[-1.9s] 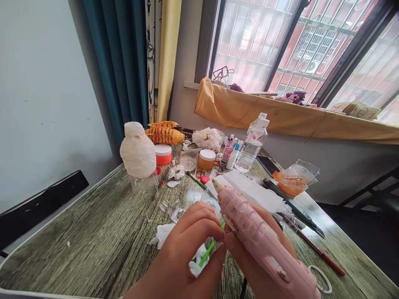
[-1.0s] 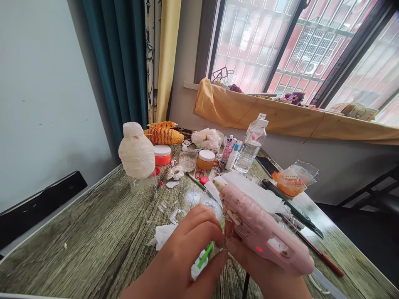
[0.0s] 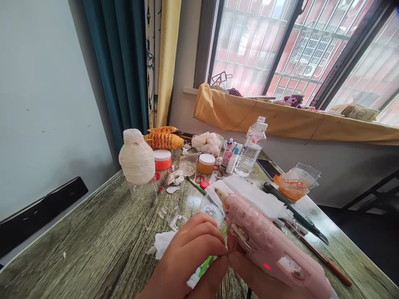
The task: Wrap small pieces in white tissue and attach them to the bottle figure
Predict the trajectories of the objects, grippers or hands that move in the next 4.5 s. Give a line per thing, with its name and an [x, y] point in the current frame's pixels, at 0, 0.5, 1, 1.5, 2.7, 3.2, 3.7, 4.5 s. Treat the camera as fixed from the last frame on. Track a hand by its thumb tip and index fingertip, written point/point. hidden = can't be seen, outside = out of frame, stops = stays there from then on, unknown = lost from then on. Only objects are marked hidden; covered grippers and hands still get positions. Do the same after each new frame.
small clear plastic piece: [227, 252] [227, 251] [227, 246] [229, 248] [228, 243] [228, 244] [231, 240] [232, 245]
left hand: [219, 257]/[232, 275] [220, 252]/[230, 272] [216, 249]/[230, 266] [221, 248]/[232, 265] [219, 248]/[231, 266] [220, 251]/[231, 268] [223, 244]/[233, 257] [219, 248]/[234, 264]
right hand: [222, 250]/[221, 215] [224, 258]/[226, 219] [228, 249]/[234, 215] [227, 250]/[226, 216] unknown

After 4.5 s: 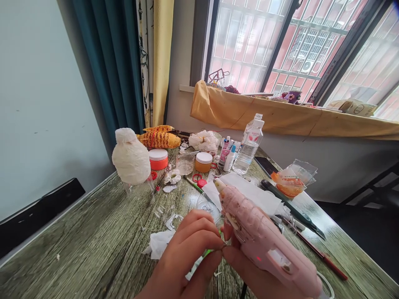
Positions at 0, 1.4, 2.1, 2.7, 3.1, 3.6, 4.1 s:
small clear plastic piece: [226, 244] [228, 253] [227, 255] [227, 243] [227, 238] [229, 251] [230, 252]
left hand: [213, 247]/[227, 262] [229, 262]/[226, 269] [231, 262]/[226, 281] [222, 250]/[236, 261] [219, 246]/[238, 256] [219, 254]/[240, 264] [224, 257]/[247, 267]
right hand: [222, 242]/[224, 209] [229, 246]/[228, 228] [223, 255]/[222, 212] [225, 244]/[224, 206] [223, 235]/[225, 208] [226, 252]/[227, 216] [224, 249]/[225, 204]

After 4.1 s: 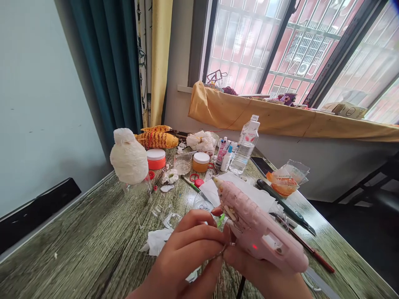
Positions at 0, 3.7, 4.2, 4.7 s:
pink hot glue gun: [257, 224] [255, 224] [249, 220] [245, 229]
small clear plastic piece: [224, 247] [84, 113] [155, 208] [196, 234]
left hand: [219, 251]/[240, 259] [80, 102]/[88, 98] [158, 212]/[173, 169] [192, 247]/[204, 196]
right hand: [219, 244]/[220, 202] [225, 231]/[230, 192] [217, 223]/[225, 184] unknown

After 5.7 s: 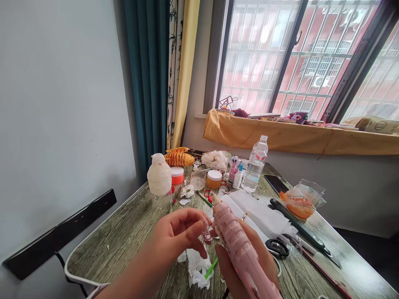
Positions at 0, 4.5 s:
pink hot glue gun: [240, 252] [153, 284]
right hand: [219, 244]/[224, 214] outside/[137, 288]

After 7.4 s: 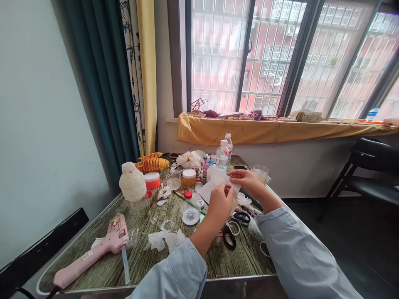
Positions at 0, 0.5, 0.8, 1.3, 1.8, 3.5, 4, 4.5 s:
white tissue sheet: [218, 183] [219, 189] [226, 197] stops
left hand: [239, 191]/[235, 184] [233, 186]/[228, 181] [229, 185]/[225, 180] [230, 185]/[226, 181] [234, 190]/[231, 184] [231, 188]/[227, 184] unknown
right hand: [227, 175]/[227, 175] [225, 177]/[224, 179] [227, 180]/[226, 182] [226, 184]/[227, 185] [228, 191]/[231, 192] [223, 188]/[223, 187] [223, 190]/[224, 189] [224, 190]/[226, 190]

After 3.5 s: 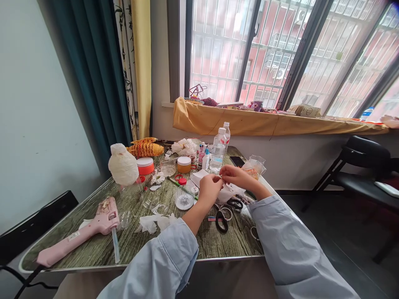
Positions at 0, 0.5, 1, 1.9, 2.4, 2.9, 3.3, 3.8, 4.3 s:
white tissue sheet: [221, 187] [221, 187] [221, 187] [221, 185] [224, 174] [226, 175] [221, 182] [230, 160] [230, 161]
right hand: [217, 177]/[217, 176] [217, 178]/[218, 177] [218, 179]/[219, 179] [220, 171]/[221, 171] [237, 167]/[241, 166] [242, 167]/[246, 166] [214, 169]/[216, 169] [227, 157]/[225, 157] [236, 150]/[224, 154]

